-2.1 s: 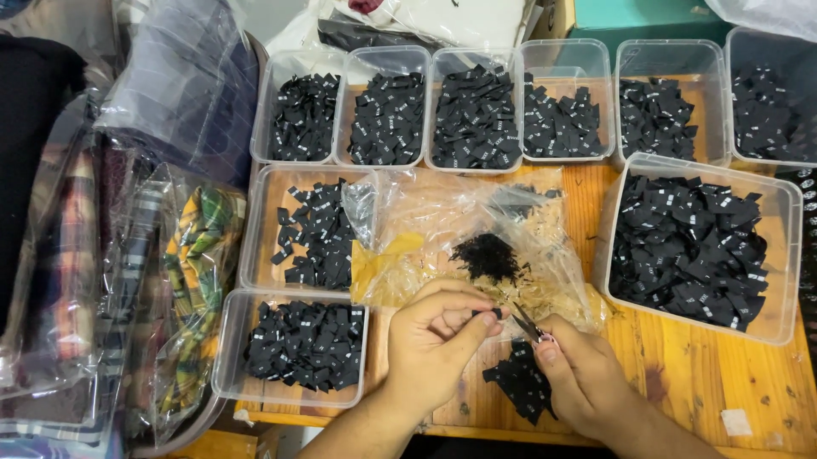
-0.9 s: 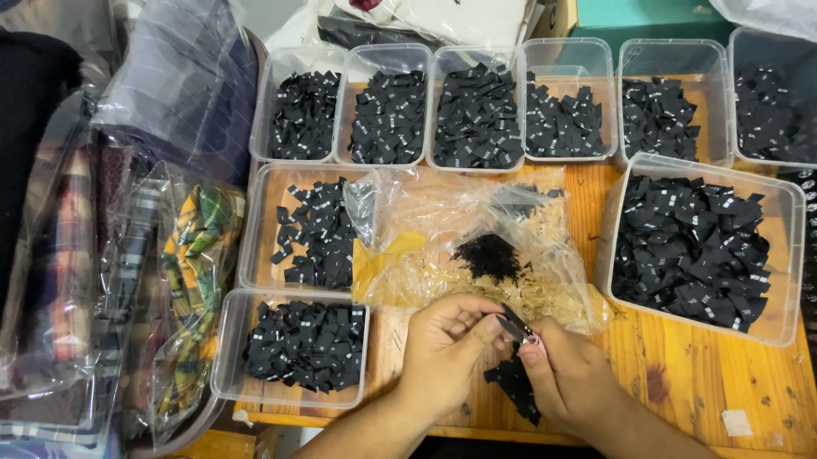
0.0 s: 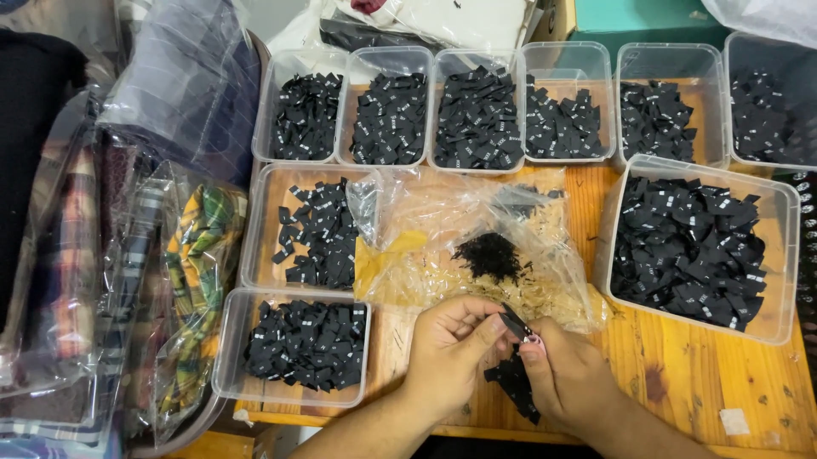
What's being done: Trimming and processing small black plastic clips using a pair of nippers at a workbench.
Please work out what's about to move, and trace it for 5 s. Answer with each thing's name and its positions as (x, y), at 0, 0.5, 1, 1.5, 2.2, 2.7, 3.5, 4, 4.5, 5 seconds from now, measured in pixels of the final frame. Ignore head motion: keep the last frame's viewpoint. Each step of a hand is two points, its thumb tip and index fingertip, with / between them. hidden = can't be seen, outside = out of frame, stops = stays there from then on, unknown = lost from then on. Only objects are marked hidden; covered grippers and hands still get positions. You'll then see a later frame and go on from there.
pink-handled nippers: (525, 334) (524, 335) (523, 335) (523, 336) (525, 335) (544, 329) (545, 337) (547, 342) (601, 352) (608, 357)
small black clip: (508, 320) (508, 321) (506, 320) (507, 321) (507, 319) (493, 303) (498, 304) hidden hidden hidden
left hand: (502, 320)/(505, 316) (502, 322)/(502, 319) (501, 319)/(501, 316) (500, 320)/(501, 316) (498, 320)/(500, 321) (482, 309)/(496, 293) (496, 310)/(503, 297) (346, 288)/(343, 264) (427, 365)/(438, 371) (512, 393)/(522, 366)
right hand: (529, 347)/(521, 340) (530, 348)/(522, 345) (530, 349)/(517, 340) (528, 349)/(519, 345) (530, 344)/(523, 354) (554, 339)/(533, 357) (543, 353)/(535, 354) (546, 359)/(537, 356) (610, 384)/(578, 358) (613, 385)/(586, 369)

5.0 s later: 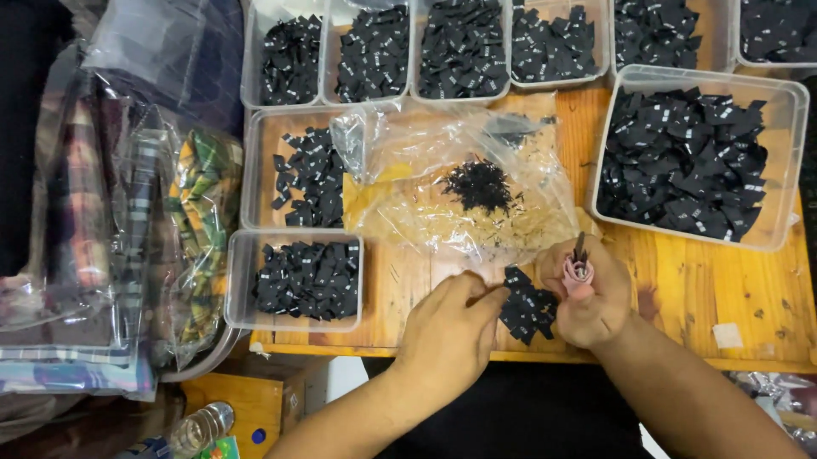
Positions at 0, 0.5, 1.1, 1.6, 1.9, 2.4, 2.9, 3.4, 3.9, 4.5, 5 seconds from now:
pink-handled nippers: (578, 265) (569, 261) (523, 259) (516, 260) (514, 262) (514, 264) (512, 265) (511, 265) (510, 265) (508, 262) (521, 253)
small black clip: hidden (497, 307) (484, 239) (489, 243) (487, 246) (489, 246) (488, 247) (486, 247) (486, 248) (486, 246) (477, 230)
left hand: (495, 313)/(505, 289) (506, 308)/(507, 303) (481, 245)/(486, 241) (480, 243)/(484, 237) (477, 243)/(483, 239) (480, 245)/(482, 244) (479, 245)/(483, 241) (477, 245)/(482, 246) (479, 247)/(484, 245) (481, 246)/(483, 246) (477, 242)/(480, 221)
right hand: (578, 288)/(560, 281) (570, 277)/(556, 281) (529, 268)/(524, 288) (517, 271)/(509, 270) (515, 272)/(509, 271) (516, 274)/(510, 271) (514, 274)/(511, 273) (511, 274)/(511, 277) (511, 275)/(508, 273) (510, 272)/(518, 285) (527, 260)/(521, 276)

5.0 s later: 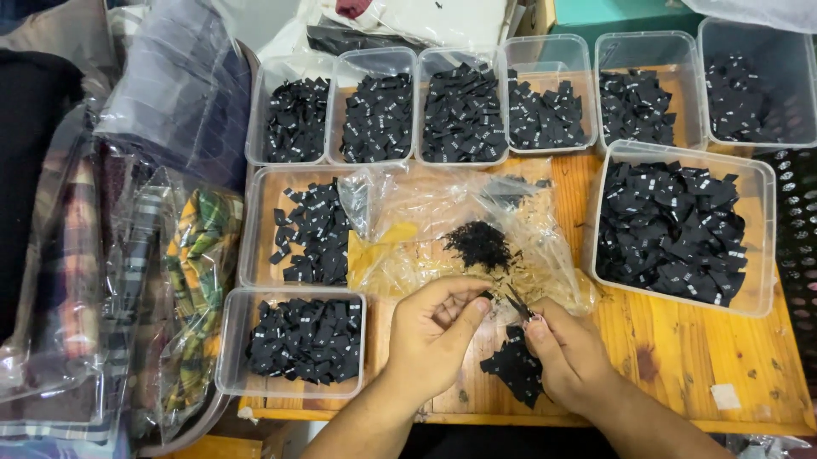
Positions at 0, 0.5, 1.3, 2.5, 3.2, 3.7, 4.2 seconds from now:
small black clip: (486, 295) (479, 295) (470, 292) (499, 308) stops
right hand: (534, 322)/(528, 337) (534, 325)/(527, 340) (524, 328)/(515, 331) stops

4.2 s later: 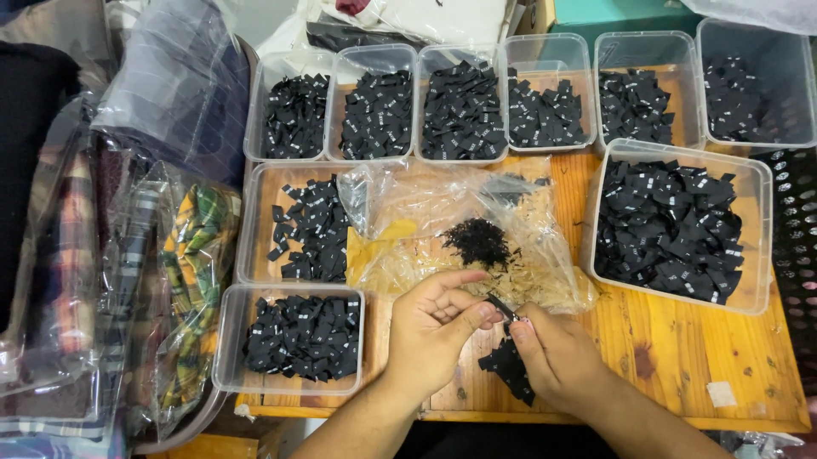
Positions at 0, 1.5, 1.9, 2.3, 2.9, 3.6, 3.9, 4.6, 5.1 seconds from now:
pink-handled nippers: (513, 317) (540, 326) (550, 321) (550, 322) (547, 316) (519, 320) stops
small black clip: hidden hidden hidden hidden (502, 345) (501, 313) stops
left hand: (492, 308)/(485, 274) (282, 268)/(288, 234) (470, 366)/(484, 354) (491, 374)/(513, 340) (504, 353)/(509, 347) (491, 313)/(494, 305) (492, 310)/(494, 305) (493, 311)/(496, 312) (492, 312)/(495, 313)
right hand: (516, 326)/(522, 342) (545, 325)/(541, 352) (558, 327)/(544, 346) (558, 329)/(541, 346) (559, 325)/(542, 344) (524, 332)/(510, 321) (522, 334)/(509, 328) stops

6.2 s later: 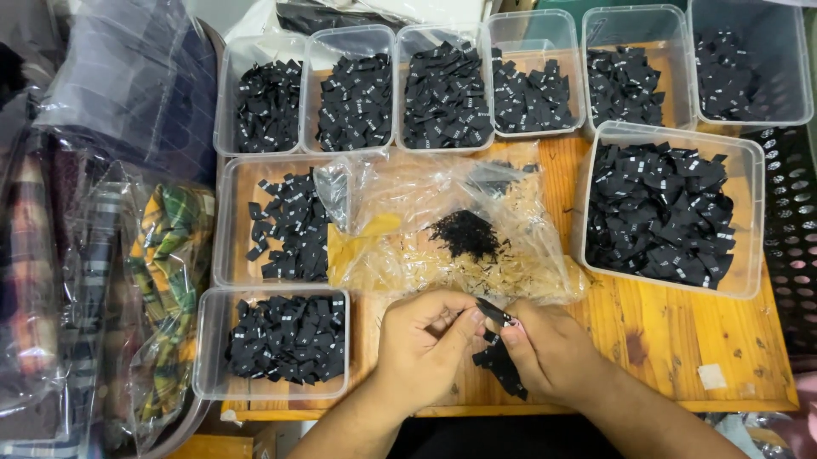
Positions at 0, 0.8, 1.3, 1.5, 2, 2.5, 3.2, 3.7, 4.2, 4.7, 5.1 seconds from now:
pink-handled nippers: (506, 319) (509, 303) (528, 314) (527, 313) (523, 312) (508, 310) (505, 309) stops
small black clip: (489, 310) (487, 295) (487, 297) (482, 293) (477, 297) (482, 299) stops
left hand: (481, 314)/(484, 312) (480, 301)/(487, 303) (479, 301)/(486, 294) (477, 300)/(482, 287) (474, 304)/(471, 296) (476, 303)/(468, 277) (475, 299)/(461, 273) (473, 299)/(455, 272) stops
right hand: (507, 330)/(504, 332) (518, 315)/(509, 329) (537, 323)/(522, 341) (536, 322)/(522, 340) (533, 321)/(520, 338) (515, 320)/(511, 326) (510, 322)/(505, 322) stops

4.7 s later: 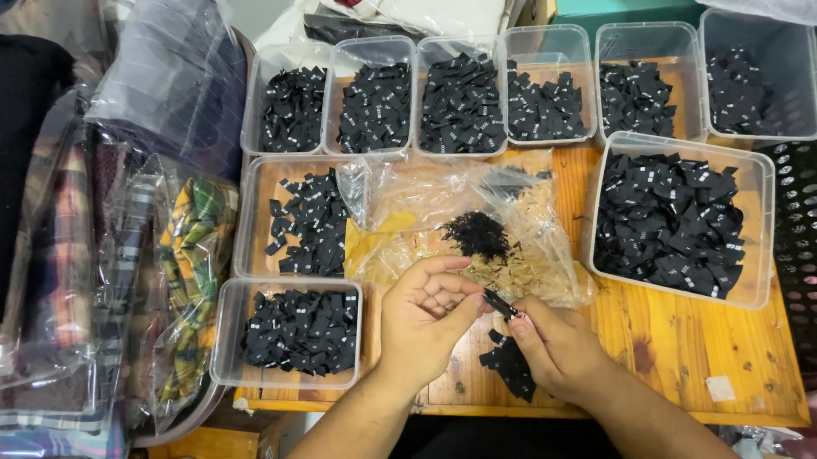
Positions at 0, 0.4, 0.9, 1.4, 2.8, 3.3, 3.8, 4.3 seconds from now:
pink-handled nippers: (511, 311) (511, 311) (511, 310) (528, 308) (531, 313) (539, 312) stops
left hand: (482, 298)/(469, 262) (482, 298)/(468, 265) (485, 299)/(469, 262) (470, 293)/(471, 271) (271, 332)/(284, 301) (487, 378)/(490, 358) (495, 356)/(505, 324) (510, 360)/(516, 356)
right hand: (517, 323)/(511, 320) (516, 323)/(513, 324) (516, 321)/(518, 331) (532, 317)/(523, 329) (540, 320)/(529, 332) (548, 321)/(532, 334) stops

